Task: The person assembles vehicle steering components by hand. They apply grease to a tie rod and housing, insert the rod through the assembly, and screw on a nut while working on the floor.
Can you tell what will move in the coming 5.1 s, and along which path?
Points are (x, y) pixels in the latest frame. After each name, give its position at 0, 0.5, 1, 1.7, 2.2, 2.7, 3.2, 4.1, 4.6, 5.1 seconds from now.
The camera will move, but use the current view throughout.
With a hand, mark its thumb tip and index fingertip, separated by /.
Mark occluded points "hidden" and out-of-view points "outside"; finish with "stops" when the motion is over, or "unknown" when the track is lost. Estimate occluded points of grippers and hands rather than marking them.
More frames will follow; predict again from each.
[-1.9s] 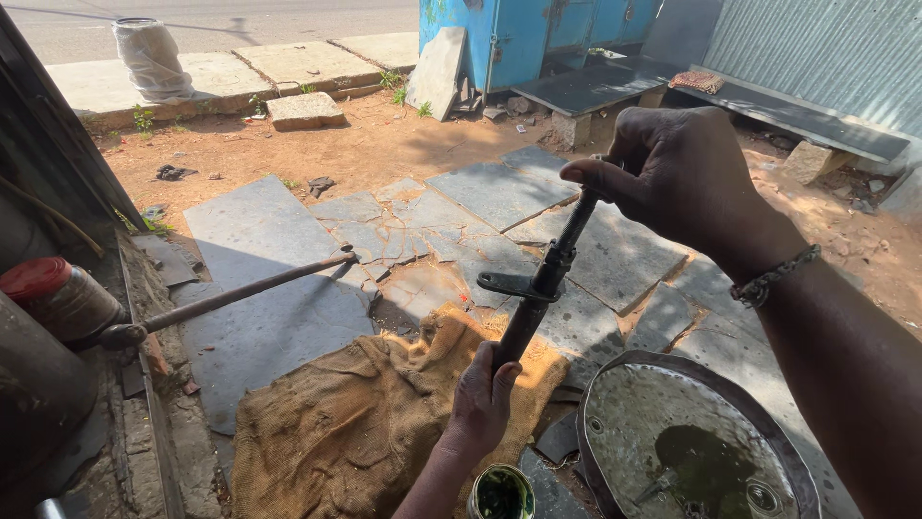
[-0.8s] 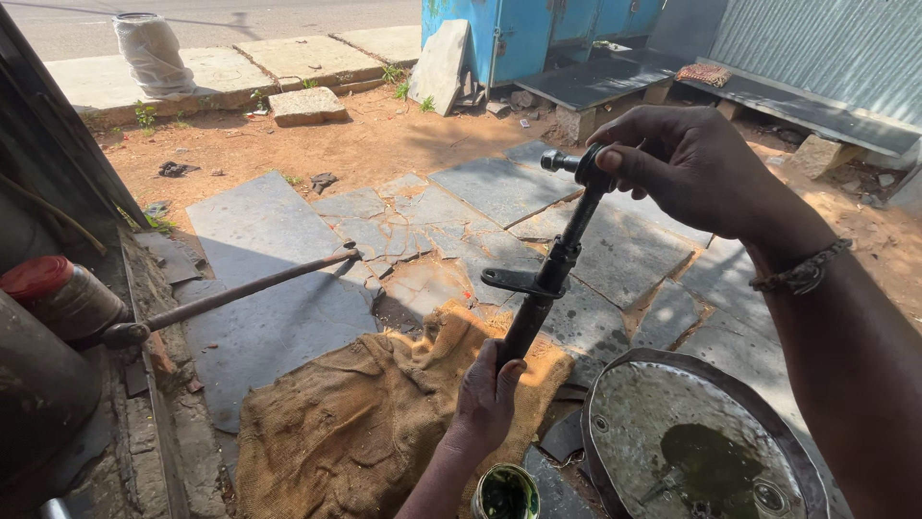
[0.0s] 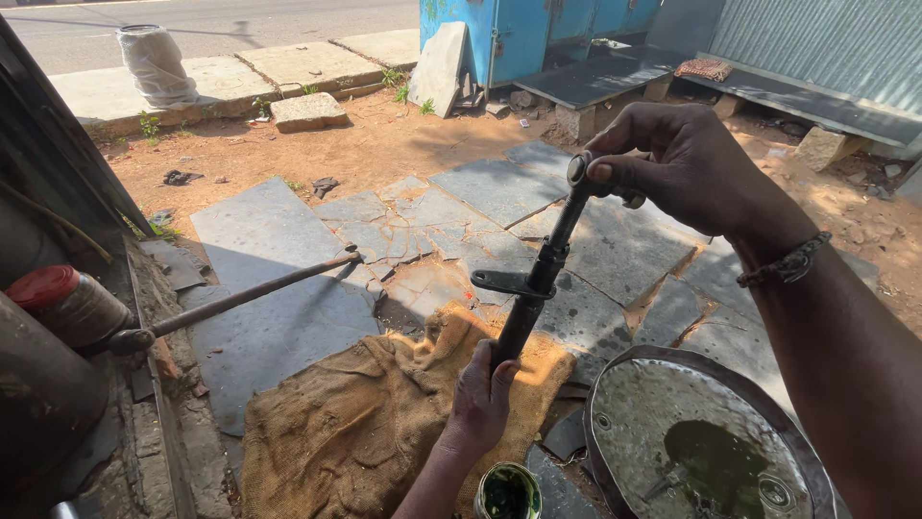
right hand: (588, 175)/(585, 157) (600, 171)/(584, 151) (566, 167)/(573, 169) (591, 158)/(573, 143) (592, 169)/(595, 146) (601, 170)/(576, 144) (601, 166)/(581, 140) (599, 176)/(579, 150) (601, 233)/(572, 138) (577, 234)/(550, 169)

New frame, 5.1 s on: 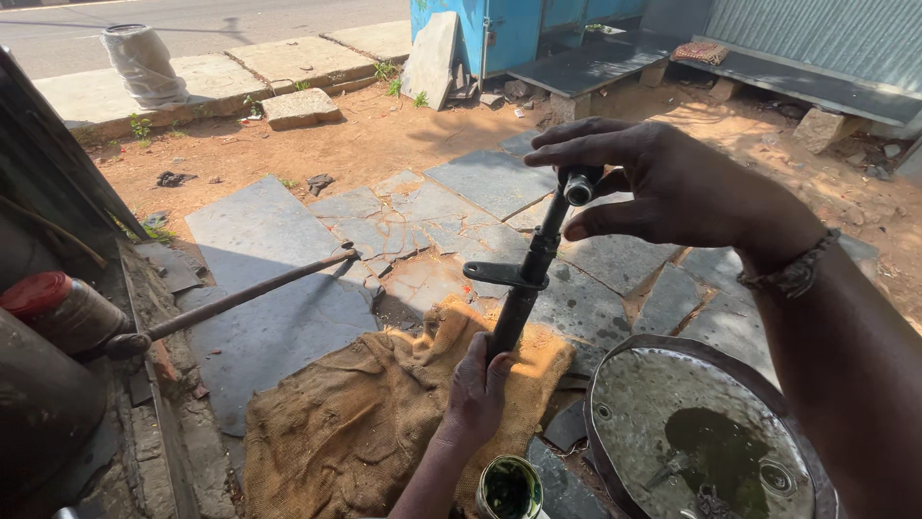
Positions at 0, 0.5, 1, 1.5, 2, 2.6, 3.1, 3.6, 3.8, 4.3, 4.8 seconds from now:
right hand: (564, 227)/(535, 161) (565, 184)/(544, 128) (578, 192)/(563, 137) (586, 188)/(578, 141) (570, 169)/(564, 147) (572, 187)/(549, 140) (564, 183)/(559, 146) (569, 181)/(569, 156) (588, 173)/(568, 140) (563, 173)/(569, 154) (590, 160)/(567, 150)

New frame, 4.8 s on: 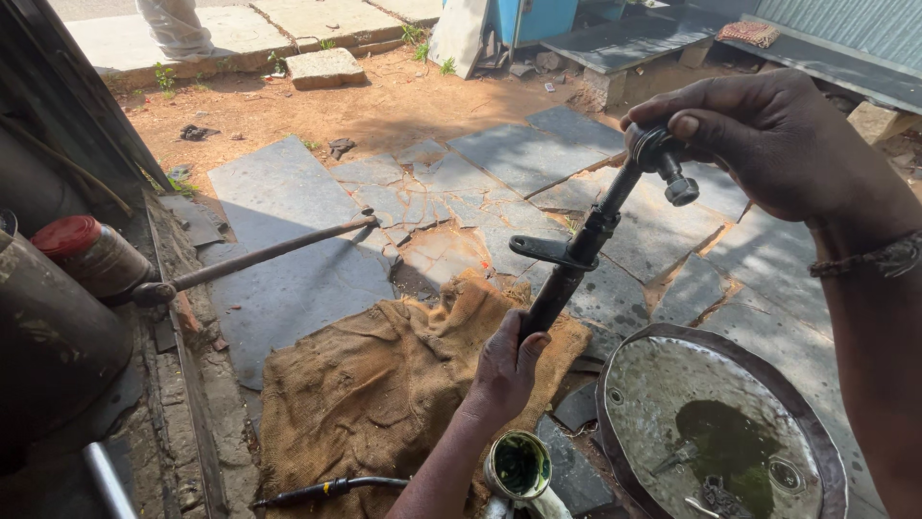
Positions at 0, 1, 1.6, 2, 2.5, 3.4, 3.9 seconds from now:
tie rod end with ball joint: (650, 147) (624, 138) (633, 138) (635, 138) (635, 136) (639, 140) (627, 139)
right hand: (667, 127)/(640, 115) (643, 145)/(633, 95) (646, 151)/(646, 109) (639, 143)/(643, 121) (645, 147)/(653, 119) (669, 131)/(635, 112) (653, 136)/(626, 109)

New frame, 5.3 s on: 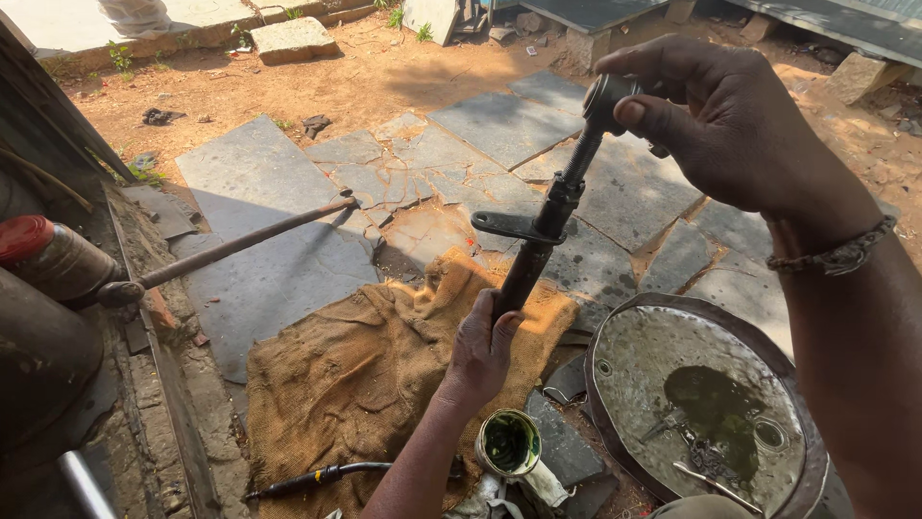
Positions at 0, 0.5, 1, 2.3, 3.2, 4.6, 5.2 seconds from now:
tie rod end with ball joint: (608, 104) (608, 111) (610, 112) (605, 108) (638, 129) (614, 123) (616, 118)
right hand: (615, 119)/(608, 82) (640, 106)/(603, 75) (647, 109)/(602, 72) (616, 115)/(618, 81) (652, 127)/(647, 133) (631, 143)/(621, 114) (619, 126)/(620, 111)

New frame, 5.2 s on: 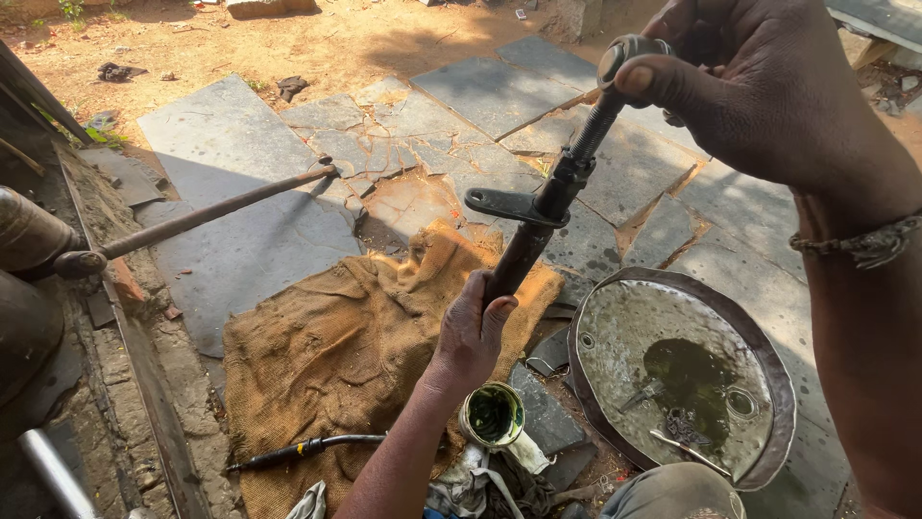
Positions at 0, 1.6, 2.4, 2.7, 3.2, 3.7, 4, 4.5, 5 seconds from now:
long black steering rod with bracket: (519, 255) (577, 397) outside (545, 472) (436, 347) (430, 343) (437, 351) stops
tie rod end with ball joint: (628, 65) (820, 319) (689, 402) (646, 430) (582, 471) (578, 473) (584, 477) (583, 481) (583, 486)
left hand: (514, 293)/(502, 287) (418, 414)/(439, 433) (444, 417)/(432, 418) (425, 357)/(411, 359) (448, 362)/(465, 363) (468, 390)/(497, 387) (476, 392)/(509, 394) (475, 397)/(511, 401) (473, 398)/(508, 402)
right hand: (632, 73)/(632, 58) (761, 279)/(770, 285) unknown

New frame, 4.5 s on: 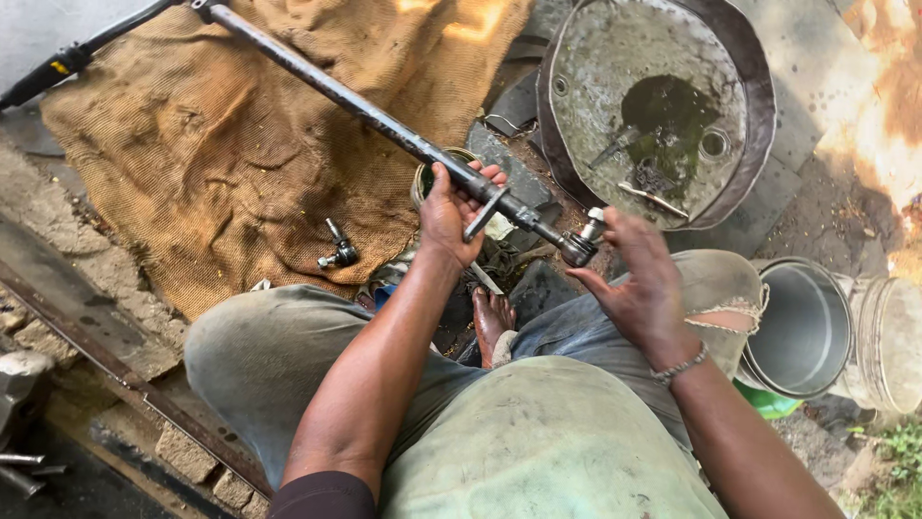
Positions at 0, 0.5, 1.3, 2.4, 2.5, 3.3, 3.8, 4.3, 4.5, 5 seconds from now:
tie rod end with ball joint: (576, 249) (574, 254) (569, 251) (565, 256) (565, 254) (561, 255) (570, 254) (564, 258) stops
right hand: (570, 275)/(605, 214) (566, 281)/(586, 243) (578, 242)/(562, 260) (565, 266)/(561, 258) (566, 282)/(583, 239) (560, 271)/(573, 244) (555, 281)/(583, 212) (555, 279)/(576, 247) (562, 264)/(563, 270) (561, 256)/(560, 256)

